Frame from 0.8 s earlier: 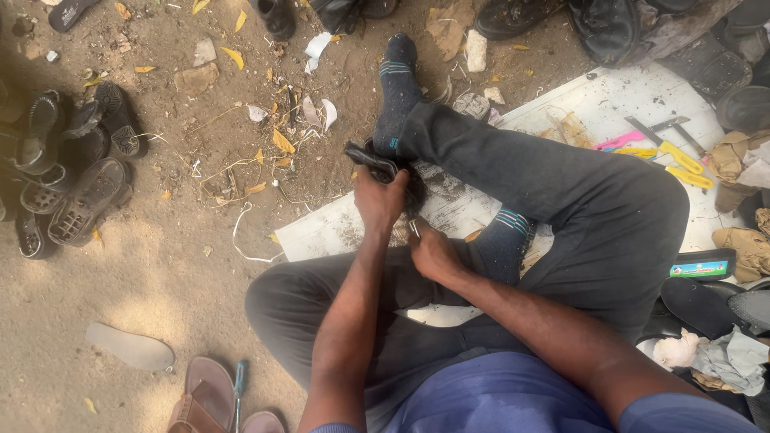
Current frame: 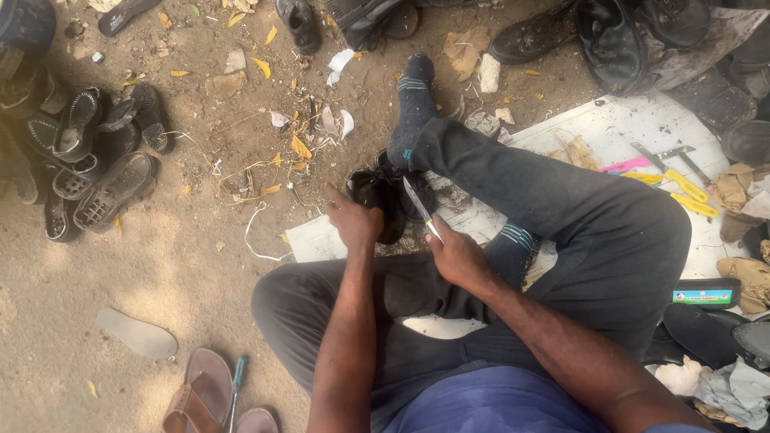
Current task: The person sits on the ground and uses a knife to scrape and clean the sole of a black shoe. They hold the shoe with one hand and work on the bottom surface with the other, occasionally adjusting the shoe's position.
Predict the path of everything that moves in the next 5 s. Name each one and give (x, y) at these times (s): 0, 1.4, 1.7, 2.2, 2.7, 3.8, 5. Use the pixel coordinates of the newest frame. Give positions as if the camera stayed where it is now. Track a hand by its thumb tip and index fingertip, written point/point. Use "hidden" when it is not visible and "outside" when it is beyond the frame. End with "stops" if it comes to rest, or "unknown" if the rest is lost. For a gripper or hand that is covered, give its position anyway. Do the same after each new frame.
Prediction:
black shoe upper: (374, 203) (371, 211) (373, 210) (373, 217) (375, 223) (373, 248) (363, 180)
knife with pale handle: (425, 214) (401, 196) (410, 196) (418, 215) (419, 222) (438, 251) (415, 220)
left hand: (363, 211)/(336, 188) (368, 189)/(371, 202) (368, 192)/(369, 200) (369, 197)/(369, 207) (375, 214)/(372, 221) (355, 242)/(353, 244) (369, 180)/(364, 180)
right hand: (427, 235)/(433, 215) (408, 203)/(409, 194) (417, 204)/(419, 197) (425, 223)/(424, 213) (431, 233)/(429, 224) (445, 256)/(441, 245) (425, 231)/(428, 234)

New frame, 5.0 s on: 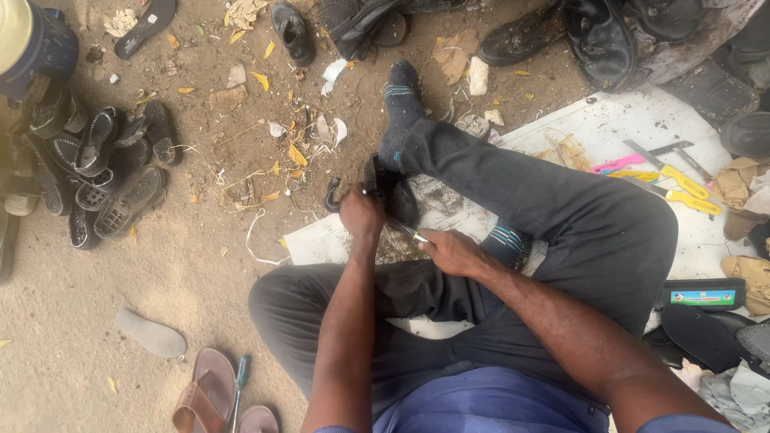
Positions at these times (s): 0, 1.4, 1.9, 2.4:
black shoe sole: (397, 195) (397, 195) (374, 206) (227, 153)
knife with pale handle: (413, 233) (390, 225) (404, 204) (401, 206)
left hand: (369, 193)/(364, 192) (724, 408)/outside (377, 209)/(334, 210) (266, 177)/(223, 163)
right hand: (422, 245)/(426, 247) (413, 247)/(408, 225) (413, 223)/(417, 219) (409, 221)/(409, 206)

